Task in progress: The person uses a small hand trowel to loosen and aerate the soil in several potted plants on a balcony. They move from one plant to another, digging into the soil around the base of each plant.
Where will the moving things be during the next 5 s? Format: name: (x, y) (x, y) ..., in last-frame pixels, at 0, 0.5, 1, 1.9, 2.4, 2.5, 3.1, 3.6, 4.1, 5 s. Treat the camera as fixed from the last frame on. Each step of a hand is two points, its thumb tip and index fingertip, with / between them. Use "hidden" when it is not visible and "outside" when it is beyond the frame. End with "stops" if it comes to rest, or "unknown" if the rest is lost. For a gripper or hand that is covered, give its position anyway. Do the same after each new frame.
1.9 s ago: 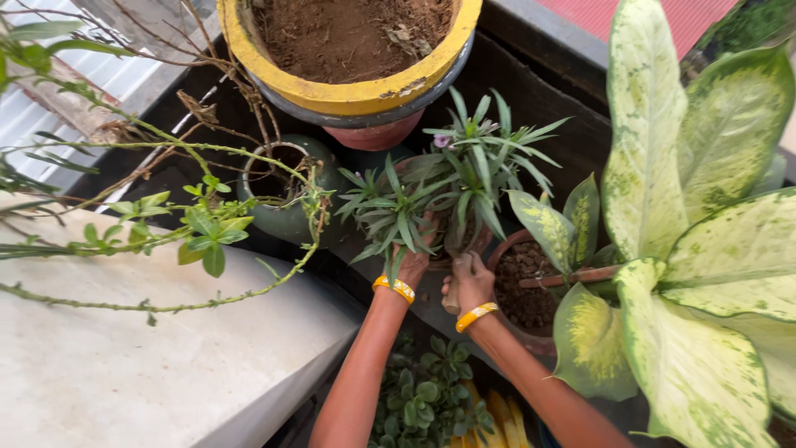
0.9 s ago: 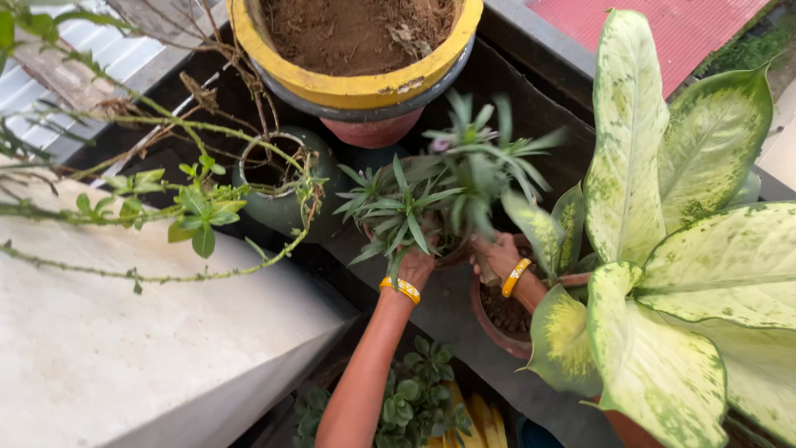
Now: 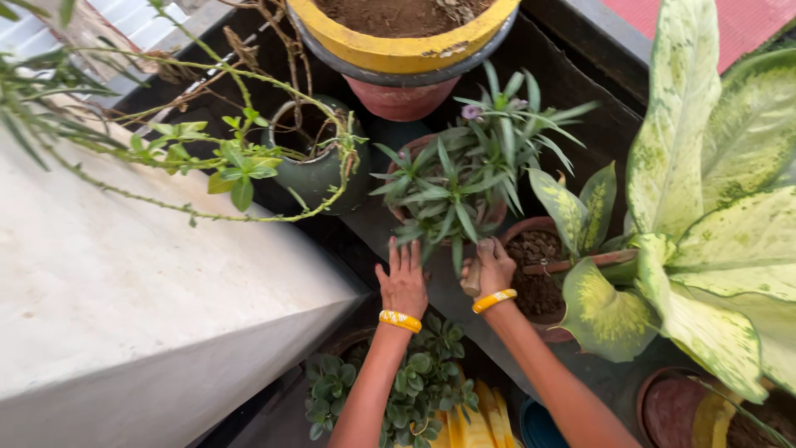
small hand trowel with wooden handle: (474, 269) (476, 272) (495, 286) (502, 266) (477, 260) (466, 256) (469, 243) hidden hidden hidden
left hand: (418, 274)/(415, 240) (422, 281)/(418, 249) (420, 281)/(419, 251) (473, 245)/(446, 232) (445, 218)/(429, 210) (443, 219)/(429, 211) (440, 211)/(411, 196) (476, 271)/(465, 261) (462, 267)/(443, 244) (449, 253)/(438, 244)
right hand: (482, 242)/(484, 235) (479, 249)/(479, 245) (485, 291)/(497, 264) (508, 284)/(494, 254) (501, 285)/(475, 259) (490, 289)/(464, 258) (468, 269)/(475, 238) (473, 279)/(466, 264) (458, 277)/(454, 269) (452, 259)/(456, 247)

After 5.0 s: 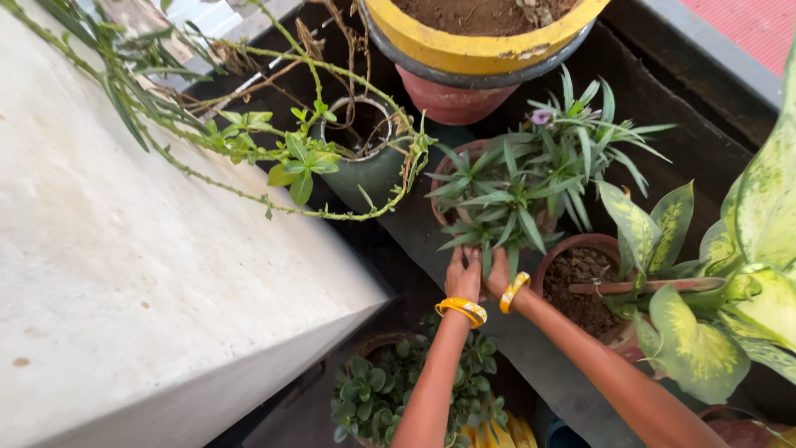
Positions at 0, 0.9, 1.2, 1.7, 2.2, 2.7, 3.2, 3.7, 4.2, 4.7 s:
small hand trowel with wooden handle: hidden hidden hidden hidden hidden (540, 297) (510, 295) (464, 294) (436, 268) (451, 272)
left hand: (476, 248)/(462, 237) (483, 283)/(462, 268) (483, 308)/(466, 286) (478, 319)/(467, 296) (484, 332)/(474, 310) (487, 349)/(478, 327) (499, 330)/(499, 319) (467, 313)/(459, 282) (445, 265)/(444, 253) (455, 281)/(448, 277)
right hand: (474, 253)/(478, 241) (483, 285)/(478, 255) (487, 262)/(493, 259) (507, 277)/(501, 270) (523, 286)/(515, 256) (549, 329)/(549, 288) (507, 303)/(512, 291) (478, 268)/(467, 273) (452, 248)/(446, 243) (461, 254)/(454, 253)

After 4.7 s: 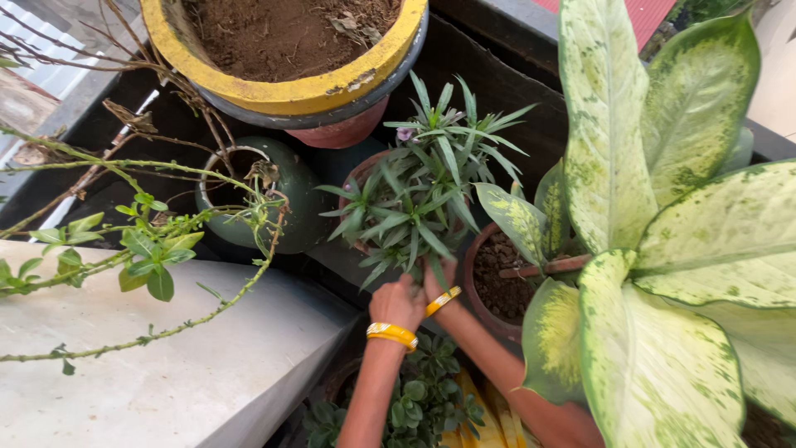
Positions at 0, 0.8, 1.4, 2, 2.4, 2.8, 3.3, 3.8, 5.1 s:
small hand trowel with wooden handle: (417, 276) (463, 278) (471, 258) (483, 226) (475, 230) (451, 274) (455, 266) (440, 300) (517, 298)
left hand: (420, 291)/(413, 286) (411, 282)/(386, 272) (400, 261)/(354, 252) (392, 248)/(352, 244) (384, 247)/(347, 242) (393, 254)/(353, 243) (397, 252)/(358, 237) (436, 283)/(412, 259) (418, 294)/(421, 252)
right hand: (424, 251)/(417, 251) (456, 260)/(457, 256) (459, 230)/(460, 241) (475, 222)/(477, 204) (460, 226)/(457, 213) (447, 261)/(446, 258) (445, 248)/(448, 239) (454, 256)/(446, 254) (512, 293)/(512, 272)

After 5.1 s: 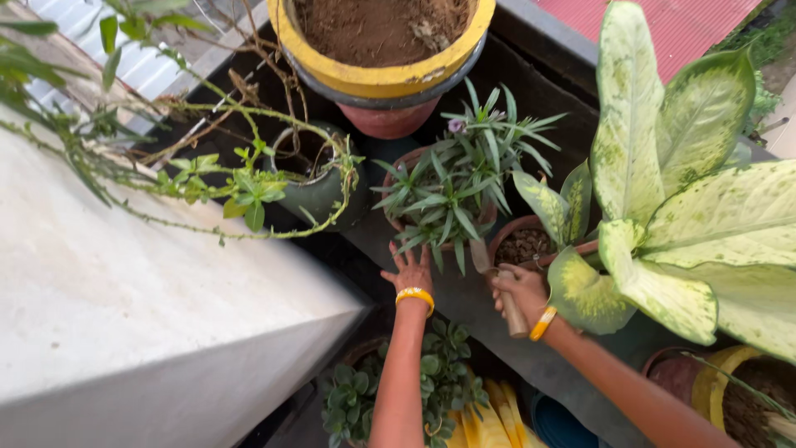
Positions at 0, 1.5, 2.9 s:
small hand trowel with wooden handle: (500, 283) (462, 241) (446, 248)
left hand: (415, 276)/(423, 241) (384, 286)/(373, 256) (323, 264)/(315, 266)
right hand: (496, 276)/(498, 261) (466, 250)/(456, 227) (431, 246)/(432, 246)

